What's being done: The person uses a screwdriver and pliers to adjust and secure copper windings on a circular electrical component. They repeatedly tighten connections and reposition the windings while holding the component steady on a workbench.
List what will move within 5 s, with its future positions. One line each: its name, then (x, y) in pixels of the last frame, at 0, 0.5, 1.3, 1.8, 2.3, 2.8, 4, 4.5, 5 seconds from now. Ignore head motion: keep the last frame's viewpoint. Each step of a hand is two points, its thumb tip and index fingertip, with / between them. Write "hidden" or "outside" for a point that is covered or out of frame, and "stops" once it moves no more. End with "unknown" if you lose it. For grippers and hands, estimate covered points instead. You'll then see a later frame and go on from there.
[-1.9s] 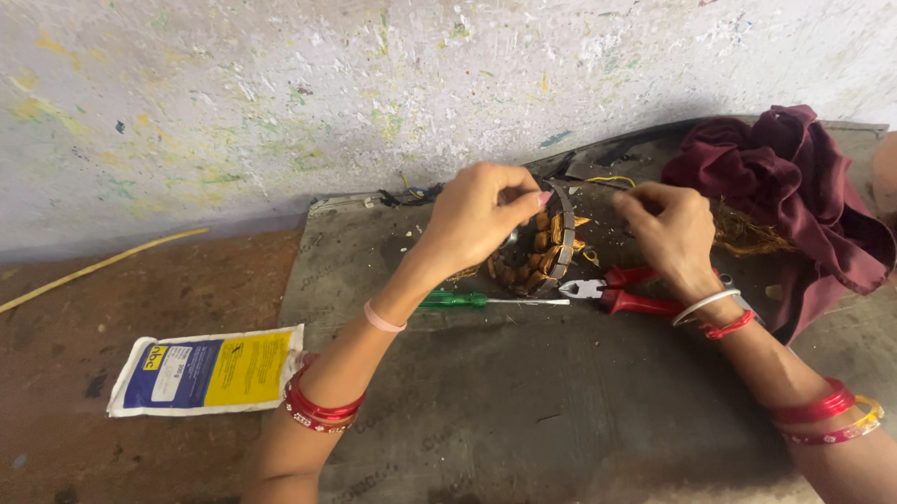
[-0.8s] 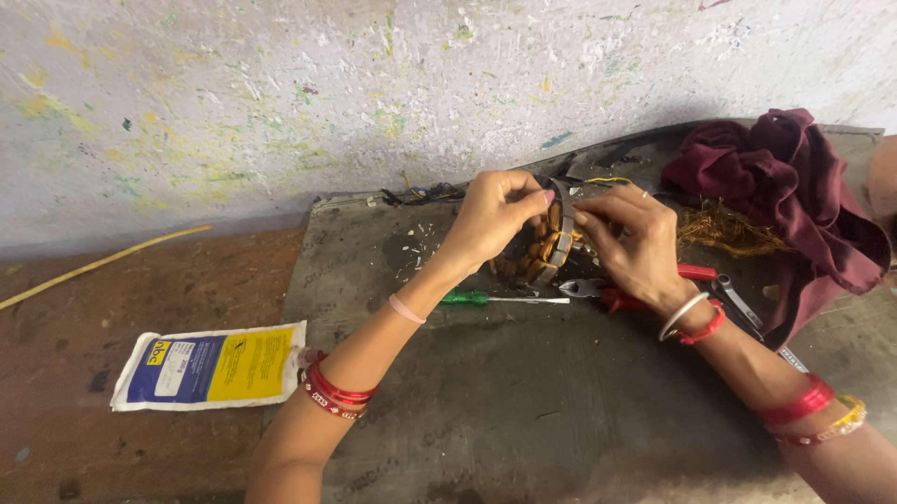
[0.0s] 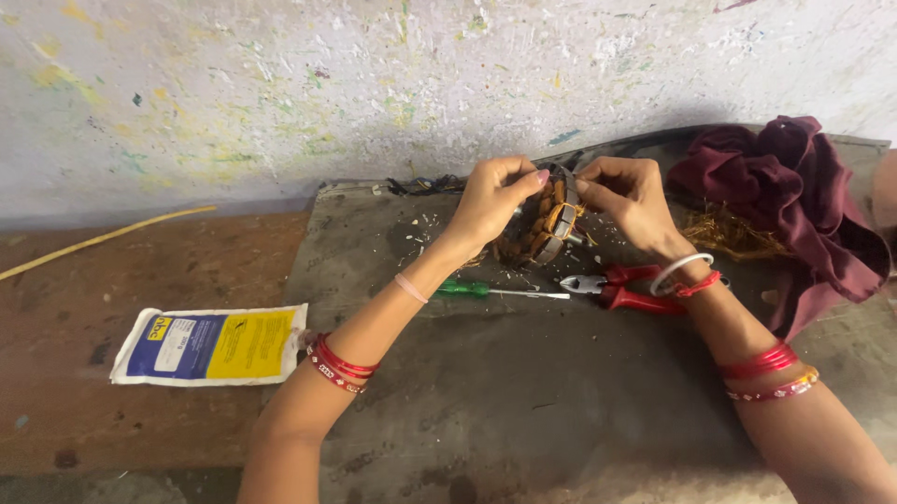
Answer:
round motor stator with copper windings: (538, 221) (539, 220) (536, 231) (536, 233) (540, 227) (553, 228) (543, 196) stops
left hand: (547, 175)/(543, 191) (549, 158)/(546, 175) (578, 138)/(568, 149) (552, 161)/(540, 168) (469, 232)/(465, 208) (558, 294)/(560, 151) (539, 246)/(561, 140) (560, 172)/(550, 165) (557, 150)/(553, 167)
right hand: (581, 187)/(578, 190) (581, 187)/(578, 190) (574, 189)/(572, 185) (587, 163)/(574, 185) (583, 178)/(582, 184) (588, 177)/(570, 214) (579, 185)/(578, 182) (579, 170)/(575, 176) (580, 170)/(576, 177)

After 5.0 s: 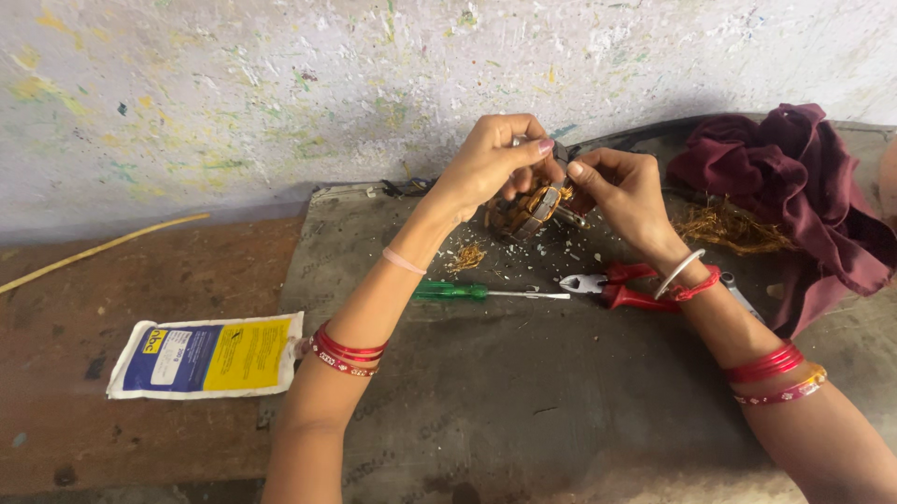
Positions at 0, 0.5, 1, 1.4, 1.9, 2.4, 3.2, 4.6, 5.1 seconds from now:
left hand: (548, 146)/(544, 164) (558, 167)/(542, 178) (492, 170)/(493, 175) (541, 166)/(535, 169) (548, 171)/(542, 170) (552, 172)/(544, 173) (544, 179)/(540, 172) (546, 179)/(541, 172) (536, 162)/(539, 175)

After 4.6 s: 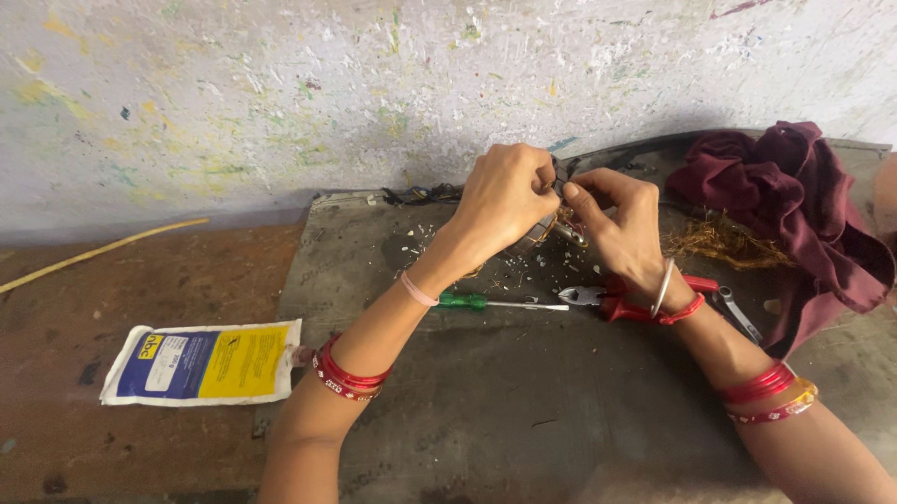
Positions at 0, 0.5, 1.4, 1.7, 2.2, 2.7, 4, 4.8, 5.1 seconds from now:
round motor stator with copper windings: (547, 213) (535, 211) (537, 209) (539, 199) (531, 205) (522, 208) (534, 207) (532, 201) (536, 216)
green-handled screwdriver: (486, 302) (486, 302) (486, 302) (486, 302) (486, 302) (486, 302) (489, 299) (598, 218) (647, 164)
left hand: (552, 192)/(546, 184) (542, 176)/(545, 188) (546, 191)/(549, 203) (549, 245)/(544, 155) (541, 248)/(556, 157) (539, 246)/(550, 173) (540, 247)/(568, 157) (543, 248)/(567, 164) (544, 274)/(574, 174)
right hand: (569, 188)/(572, 186) (574, 187)/(571, 191) (574, 186)/(571, 191) (574, 186)/(575, 174) (559, 186)/(549, 173) (570, 179)/(550, 179) (511, 332)/(496, 301) (607, 228)/(603, 228) (620, 183)/(617, 184)

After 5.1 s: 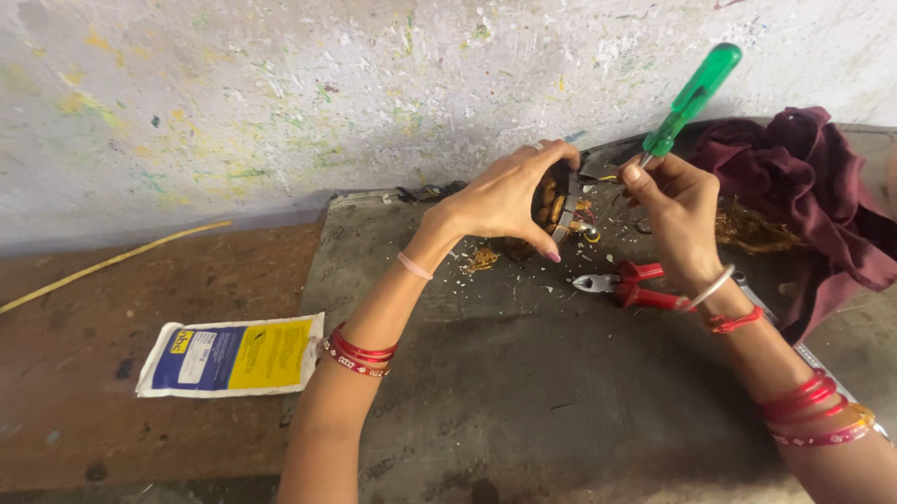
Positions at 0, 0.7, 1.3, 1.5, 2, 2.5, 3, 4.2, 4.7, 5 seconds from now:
round motor stator with copper windings: (544, 204) (515, 207) stops
green-handled screwdriver: (653, 150) (680, 193) (650, 216) (648, 219) (644, 218) (645, 216) (610, 248) (671, 182) (667, 179) (651, 190)
left hand: (554, 261)/(580, 161) (552, 197)/(515, 153) (550, 189)/(538, 161) (556, 191)/(542, 162) (560, 194)/(547, 162) (560, 193)/(546, 161) (561, 193)/(549, 162) (556, 188)/(542, 162) stops
right hand: (627, 168)/(623, 170) (644, 177)/(661, 179) (609, 201)/(629, 204) (606, 201)/(627, 207) (606, 200)/(627, 205) (607, 201)/(625, 205) (587, 222)/(605, 229) (631, 173)/(638, 177) (624, 175)/(633, 174) (612, 185)/(623, 178)

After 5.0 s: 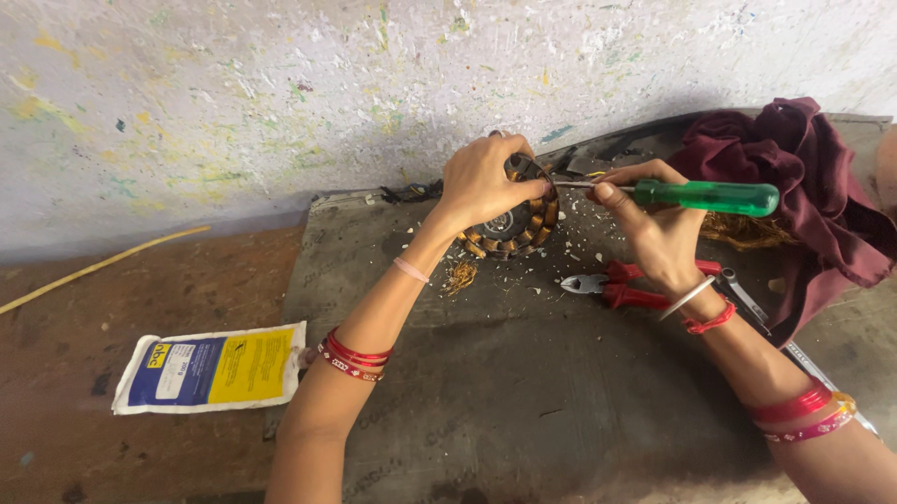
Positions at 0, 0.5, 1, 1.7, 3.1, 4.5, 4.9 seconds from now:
green-handled screwdriver: (639, 190) (645, 169) (634, 187) (641, 192) (635, 176) (628, 172) (617, 177)
right hand: (599, 187)/(609, 179) (621, 163)/(618, 170) (601, 192)/(604, 190) (610, 188)/(623, 182) (622, 176)/(610, 179) stops

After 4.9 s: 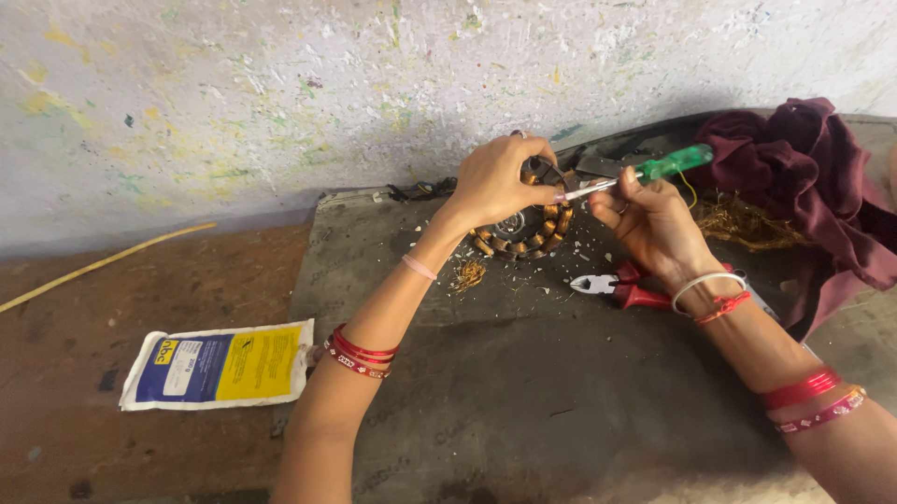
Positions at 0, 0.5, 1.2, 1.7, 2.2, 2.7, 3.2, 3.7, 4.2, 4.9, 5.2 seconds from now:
green-handled screwdriver: (634, 175) (681, 158) (584, 203) (578, 195) stops
left hand: (560, 203)/(547, 170) (557, 201)/(545, 167) (557, 199)/(569, 160) (562, 200)/(568, 175) (563, 207)/(568, 175) (563, 210)/(568, 175) (561, 206)/(568, 176) (563, 209)/(566, 177) (569, 187)/(565, 177) (557, 175)/(549, 142) (565, 227)/(545, 153)
right hand: (629, 170)/(618, 184) (676, 151)/(662, 164) (588, 212)/(590, 181) (580, 206)/(582, 198) (588, 194)/(589, 189) (582, 193)/(586, 200) (575, 203)/(580, 209) (665, 156)/(658, 164) (628, 191)/(618, 182) (574, 203)/(576, 188) (575, 183)/(572, 180)

